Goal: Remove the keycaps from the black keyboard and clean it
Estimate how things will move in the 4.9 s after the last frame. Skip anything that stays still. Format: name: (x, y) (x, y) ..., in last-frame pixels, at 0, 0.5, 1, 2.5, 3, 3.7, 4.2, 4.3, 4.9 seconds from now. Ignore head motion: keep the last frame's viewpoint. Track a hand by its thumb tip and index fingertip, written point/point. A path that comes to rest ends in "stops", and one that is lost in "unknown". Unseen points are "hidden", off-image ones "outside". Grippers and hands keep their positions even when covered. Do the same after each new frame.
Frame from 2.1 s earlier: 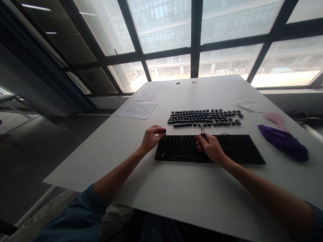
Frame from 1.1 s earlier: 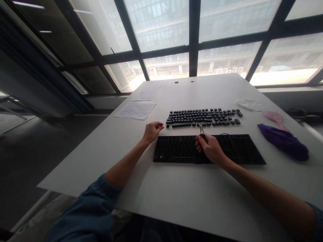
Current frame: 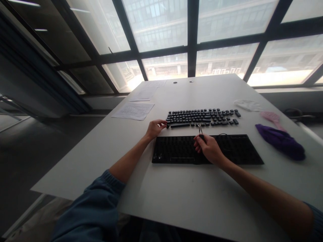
black keycap: hidden hidden hidden (155, 155) (161, 126) stops
black keycap: hidden hidden hidden hidden hidden hidden (158, 160) (158, 159) (155, 127)
left hand: (167, 126)/(168, 123) (168, 127)/(170, 126) (168, 128)/(171, 123) (157, 154)/(158, 151) (163, 129)/(162, 125) (156, 135)/(155, 134) (157, 164)/(159, 159) (157, 163)/(159, 159) (157, 129)/(156, 124)

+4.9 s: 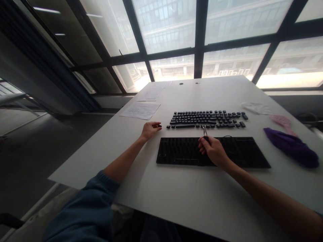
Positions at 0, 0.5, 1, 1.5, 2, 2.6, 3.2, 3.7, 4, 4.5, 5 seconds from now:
black keyboard base: (211, 152) (211, 152) (211, 152) (211, 152) (211, 152) (212, 152) (208, 154) (202, 154) stops
wire keycap puller: (206, 136) (205, 136) (217, 132) (274, 138) (269, 137) (268, 137) (263, 139) (260, 136) (260, 144) (263, 147) (263, 147)
purple cloth: (293, 147) (293, 147) (293, 147) (293, 147) (293, 147) (293, 147) (293, 147) (293, 147) (293, 147) (278, 137) (251, 130)
left hand: (163, 128)/(161, 124) (166, 128)/(164, 124) (158, 125)/(157, 120) (156, 134)/(155, 128) stops
right hand: (200, 138)/(199, 142) (200, 138)/(199, 142) (211, 133)/(207, 137) (263, 139)/(259, 139) (262, 138)/(258, 140) (261, 139)/(256, 140) (256, 141)/(252, 140) (258, 140)/(255, 136) (259, 144)/(260, 141) (278, 143)/(280, 135) (260, 135)/(254, 127)

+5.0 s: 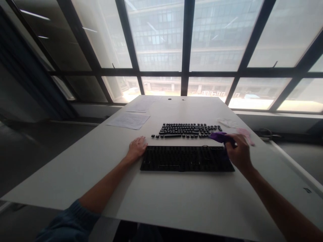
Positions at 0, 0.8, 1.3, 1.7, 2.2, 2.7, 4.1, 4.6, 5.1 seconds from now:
purple cloth: (222, 138) (143, 153) (137, 158) (149, 153) (135, 165) (147, 158) (152, 146) (157, 140) (141, 161)
right hand: (228, 142)/(224, 136) (149, 155)/(147, 155) (143, 161)/(140, 161) (152, 154)/(150, 154) (139, 172)/(138, 171) (146, 169)/(143, 167) (161, 146)/(155, 145) (164, 142)/(158, 139) (147, 160)/(141, 158)

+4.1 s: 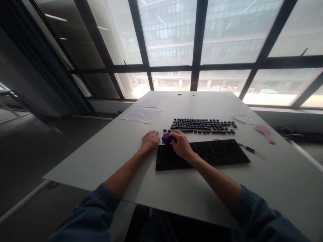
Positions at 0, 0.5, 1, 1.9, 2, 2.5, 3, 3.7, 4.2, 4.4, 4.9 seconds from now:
black keyboard base: (201, 155) (201, 155) (201, 155) (201, 155) (201, 155) (201, 155) (201, 155) (201, 155) (201, 155) (201, 155) (189, 161)
purple cloth: (167, 138) (172, 132) (157, 151) (209, 144) (208, 145) (153, 159) (195, 155) (219, 149) (172, 170) (136, 172) (163, 158)
left hand: (159, 137)/(158, 132) (159, 137)/(158, 132) (159, 137)/(157, 132) (159, 137)/(158, 132) (159, 137)/(158, 132) (159, 137)/(158, 132) (159, 136)/(158, 132) (159, 136)/(158, 132) (157, 135)/(157, 131) (144, 128)/(145, 126) (144, 156)/(147, 150)
right hand: (174, 139)/(168, 138) (178, 136)/(172, 132) (162, 152)/(156, 150) (214, 147)/(210, 142) (212, 149)/(207, 143) (157, 165)/(151, 165) (204, 159)/(194, 155) (223, 153)/(217, 148) (172, 181)/(167, 175) (137, 184)/(130, 181) (168, 165)/(161, 161)

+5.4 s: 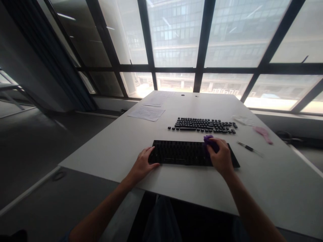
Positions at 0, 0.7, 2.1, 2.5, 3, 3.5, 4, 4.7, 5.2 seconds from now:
purple cloth: (209, 141) (203, 148) (178, 156) (235, 152) (198, 149) (232, 147) (160, 146) (156, 151) (201, 148)
right hand: (209, 147)/(207, 141) (205, 154)/(200, 147) (185, 159)/(175, 155) (239, 152)/(233, 145) (204, 158)/(193, 153) (236, 149)/(231, 141) (165, 148)/(159, 143) (160, 157)/(155, 153) (209, 149)/(203, 143)

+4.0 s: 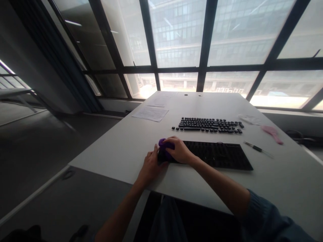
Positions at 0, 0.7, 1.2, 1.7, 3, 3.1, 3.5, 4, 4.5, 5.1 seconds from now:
black keyboard base: (203, 155) (202, 153) (202, 152) (199, 151) (216, 151) (217, 150) (215, 148) stops
purple cloth: (165, 146) (161, 151) (206, 148) (294, 136) (297, 153) (297, 153) (297, 153) (297, 153) (273, 144) (247, 135)
left hand: (165, 162)/(158, 144) (163, 161)/(156, 143) (166, 159)/(159, 144) (166, 159)/(160, 144) (178, 153)/(174, 137) (178, 149)/(175, 136) (173, 125)/(171, 124) (170, 125)/(170, 124) (170, 125)/(170, 123) (192, 136)/(194, 134)
right hand: (170, 148)/(164, 143) (165, 157)/(160, 153) (214, 149)/(208, 143) (302, 141)/(309, 135) (245, 142)/(245, 142) (244, 141)/(244, 141) (249, 140)/(249, 141) (250, 139)/(248, 140) unknown

